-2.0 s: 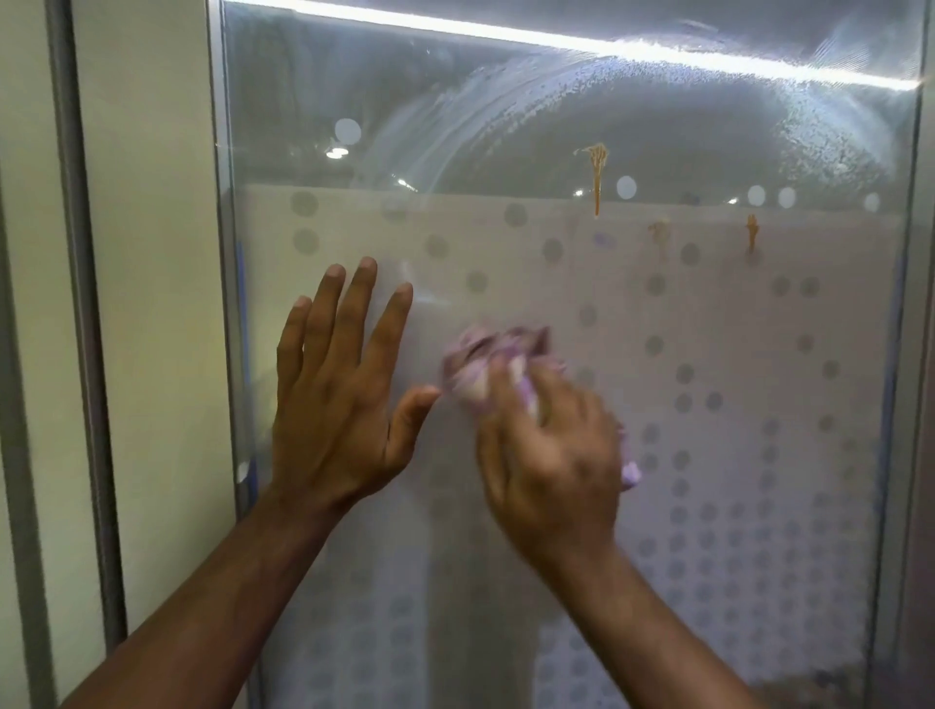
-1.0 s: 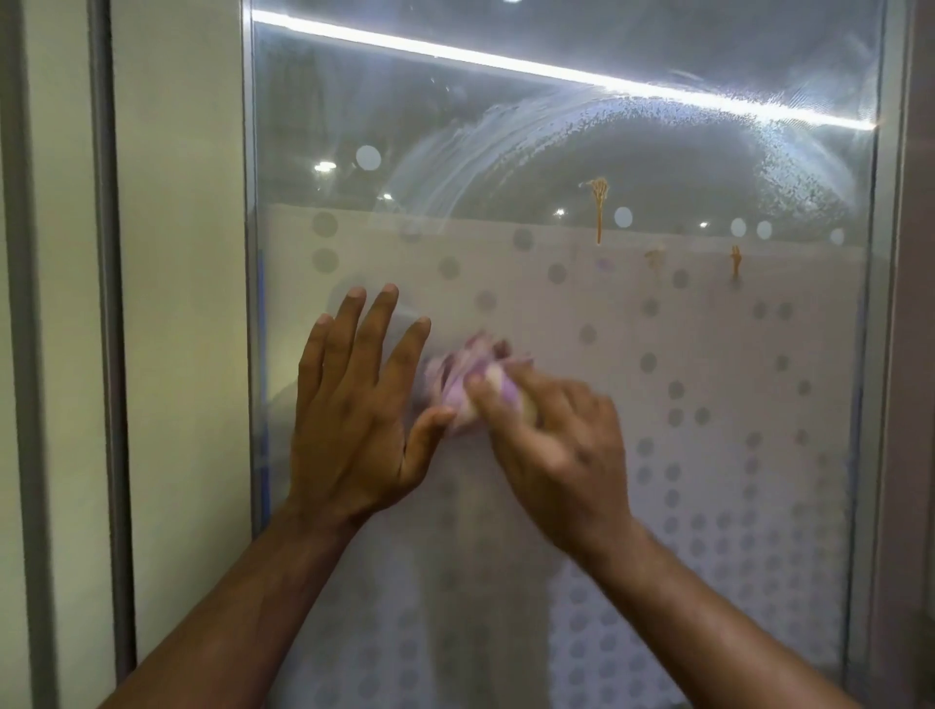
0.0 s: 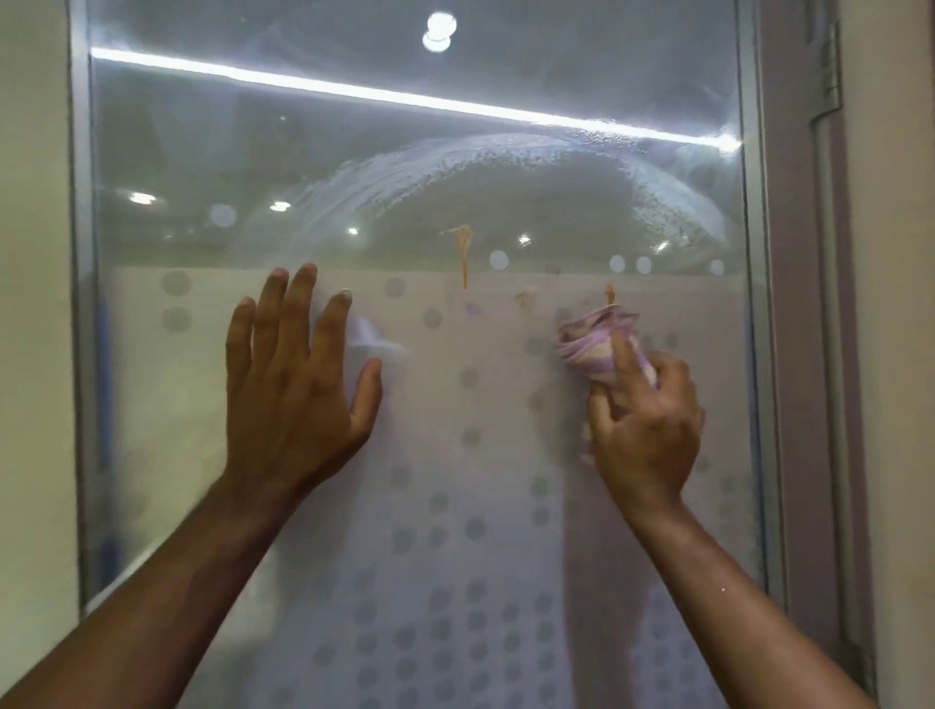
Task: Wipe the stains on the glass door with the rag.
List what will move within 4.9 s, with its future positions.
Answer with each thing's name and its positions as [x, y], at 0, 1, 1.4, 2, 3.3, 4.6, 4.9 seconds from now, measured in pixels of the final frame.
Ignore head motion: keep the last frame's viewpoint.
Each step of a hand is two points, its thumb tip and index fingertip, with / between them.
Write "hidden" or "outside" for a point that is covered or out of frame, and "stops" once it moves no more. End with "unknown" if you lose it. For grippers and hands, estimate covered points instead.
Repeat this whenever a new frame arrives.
purple and white striped rag: [603, 345] [696, 231] [473, 312] [608, 199] [340, 255] [408, 186] [221, 361]
left hand: [361, 357]/[323, 293] [370, 360]/[331, 291] [370, 361]/[332, 291] [368, 358]/[332, 290] [231, 350]/[188, 275] [220, 343]/[182, 274] [156, 338]/[141, 260]
right hand: [617, 388]/[635, 335] [682, 248]/[715, 204] [491, 348]/[480, 301] [580, 228]/[615, 184] [347, 295]/[344, 236] [403, 234]/[410, 172] [234, 393]/[209, 350]

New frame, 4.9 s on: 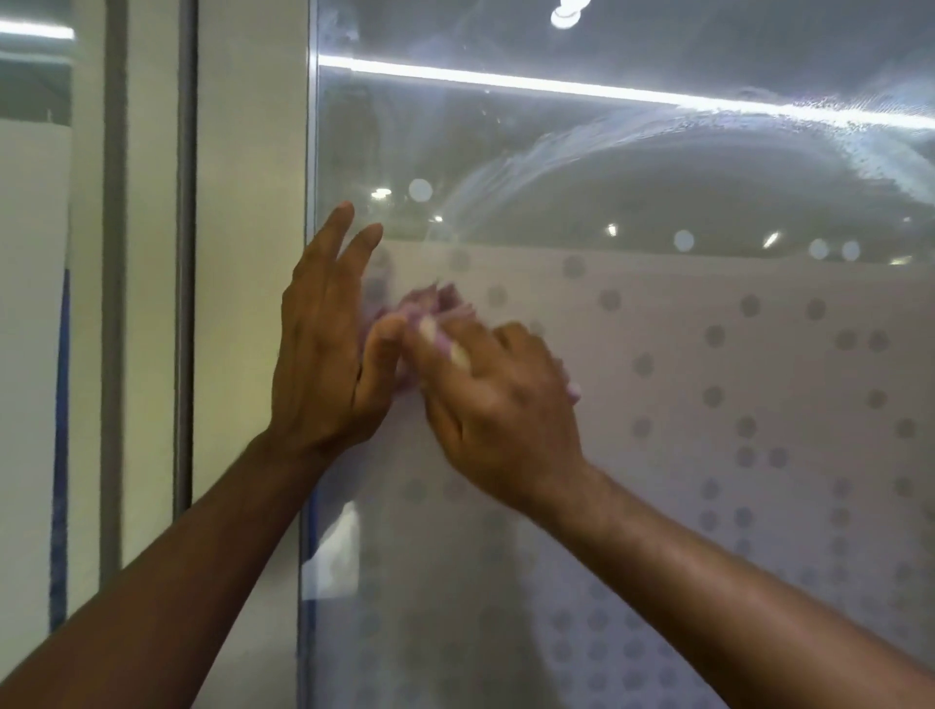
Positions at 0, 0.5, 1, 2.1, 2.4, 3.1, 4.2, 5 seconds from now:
purple and white striped rag: [431, 330] [411, 528] [734, 307] [875, 358] [764, 369] [423, 481] [819, 420] [884, 497]
left hand: [400, 303]/[368, 230] [431, 327]/[398, 252] [544, 324]/[501, 259] [563, 334]/[526, 265] [554, 329]/[532, 267] [445, 339]/[433, 283] [556, 371]/[539, 311] [559, 371]/[542, 309]
right hand: [441, 362]/[420, 319] [447, 538]/[410, 518] [755, 340]/[756, 292] [859, 399]/[893, 360] [756, 413]/[785, 369] [413, 527]/[407, 476] [828, 445]/[843, 409] [871, 534]/[905, 495]

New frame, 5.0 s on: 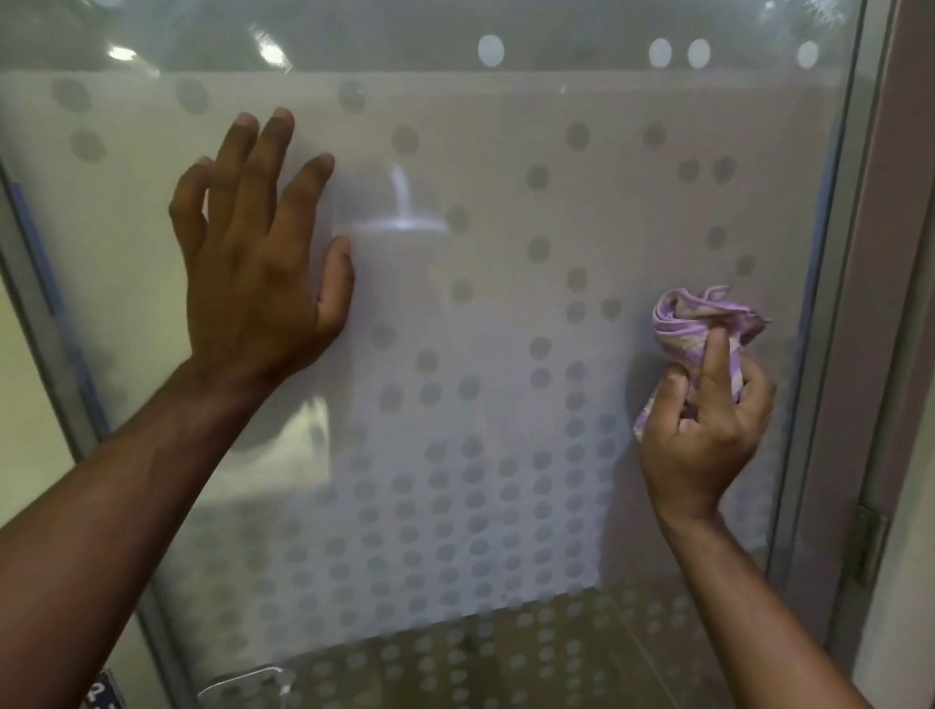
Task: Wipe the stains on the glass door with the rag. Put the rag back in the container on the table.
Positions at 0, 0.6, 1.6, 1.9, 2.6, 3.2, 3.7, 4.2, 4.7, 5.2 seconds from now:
purple and white striped rag: [701, 336] [476, 393] [170, 584] outside hidden hidden hidden hidden hidden hidden
left hand: [332, 233]/[299, 155] [330, 236]/[298, 155] outside outside unknown
right hand: [687, 373]/[718, 332] [466, 445]/[487, 398] [146, 597]/[230, 498] outside unknown

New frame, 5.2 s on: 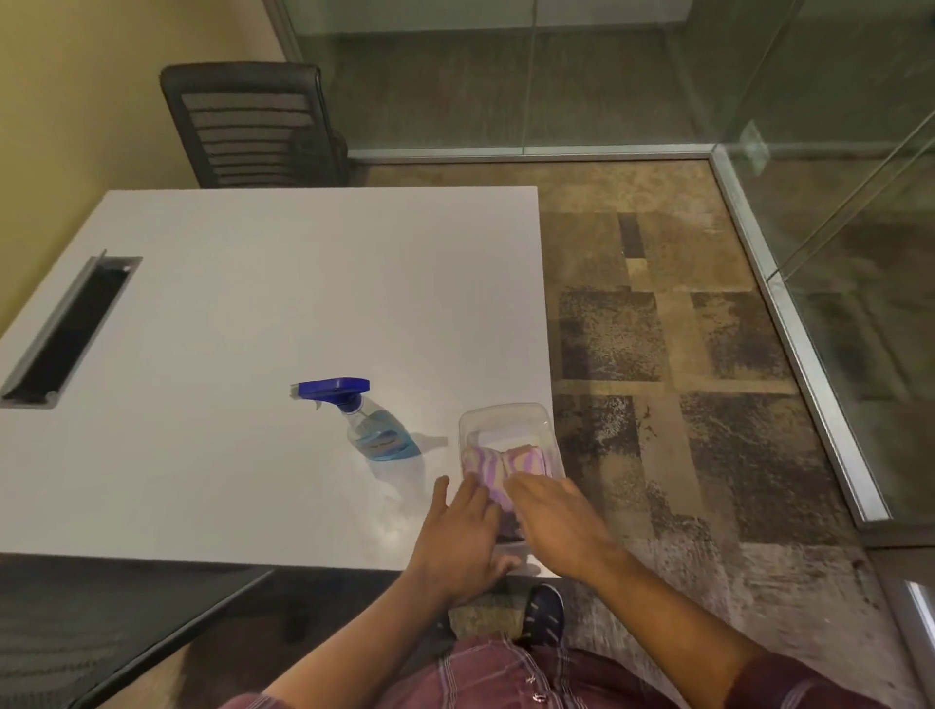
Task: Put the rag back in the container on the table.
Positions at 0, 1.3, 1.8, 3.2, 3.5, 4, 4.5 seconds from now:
spray bottle with blue nozzle: [367, 422] [367, 422] [370, 424] [510, 394] [501, 409] stops
left hand: [517, 548]/[503, 492] [365, 458]/[335, 433] [366, 439]/[358, 417] [499, 418]/[492, 391] [491, 422]/[486, 397] [490, 413]/[487, 389] [475, 428]/[463, 406]
right hand: [523, 512]/[508, 485] [391, 439]/[407, 394] [351, 425]/[363, 396] [504, 392]/[513, 379] [498, 406]/[505, 387] [545, 446]/[548, 436] [549, 478]/[545, 455]

